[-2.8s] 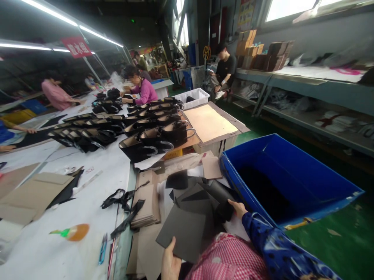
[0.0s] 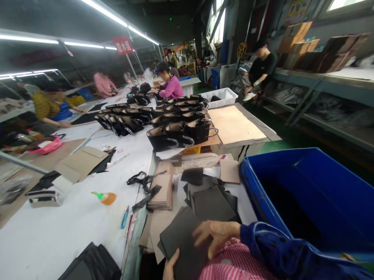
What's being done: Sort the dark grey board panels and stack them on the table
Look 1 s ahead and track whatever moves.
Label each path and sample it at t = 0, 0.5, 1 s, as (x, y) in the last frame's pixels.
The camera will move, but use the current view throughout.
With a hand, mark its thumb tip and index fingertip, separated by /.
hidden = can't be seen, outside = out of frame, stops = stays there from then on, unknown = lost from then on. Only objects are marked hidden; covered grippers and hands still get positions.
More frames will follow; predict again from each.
dark grey board panel: (212, 205) (208, 205) (209, 187)
right hand: (205, 244)/(199, 235) (214, 211)/(220, 197) (217, 187)/(213, 182)

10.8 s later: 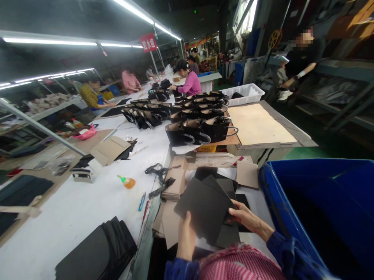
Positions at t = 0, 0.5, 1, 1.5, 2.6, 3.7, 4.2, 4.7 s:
dark grey board panel: (202, 208) (198, 203) (194, 201) (194, 197) (174, 208) (181, 204) (182, 201) (182, 198)
dark grey board panel: (217, 194) (214, 189) (213, 188) (215, 186) (216, 192) (206, 188) (206, 203) (205, 223)
left hand: (189, 210)/(189, 205) (185, 207)/(185, 202) (183, 204)/(182, 198) (179, 202)/(182, 195) (165, 218)/(164, 208) (174, 213)/(175, 206) unknown
right hand: (227, 210)/(222, 206) (225, 198)/(223, 199) (227, 193)/(228, 194) (228, 192)/(229, 194) (235, 189)/(237, 188) (225, 196)/(230, 194) (191, 267)/(191, 263) (218, 225)/(219, 225)

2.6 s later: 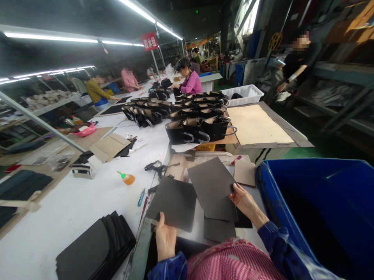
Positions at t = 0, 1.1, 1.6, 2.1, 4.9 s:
dark grey board panel: (172, 203) (179, 199) (180, 196) (181, 193) (180, 205)
dark grey board panel: (213, 187) (204, 184) (203, 198) (202, 216) hidden
dark grey board panel: (220, 229) (220, 229) hidden hidden (213, 206)
left hand: (163, 212)/(163, 203) (172, 207)/(174, 200) unknown
right hand: (231, 185)/(233, 184) (222, 191)/(227, 189) (188, 253)/(188, 251) (215, 218)/(215, 218) (214, 178)/(215, 180)

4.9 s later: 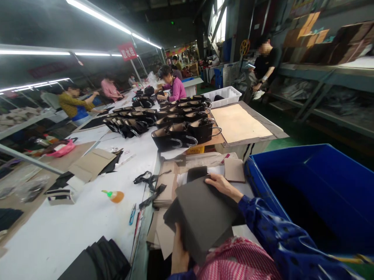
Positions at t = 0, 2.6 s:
dark grey board panel: (206, 210) (173, 226)
left hand: (180, 222)/(184, 218) (169, 234)/(170, 229)
right hand: (204, 181)/(205, 183) (228, 200)/(228, 201)

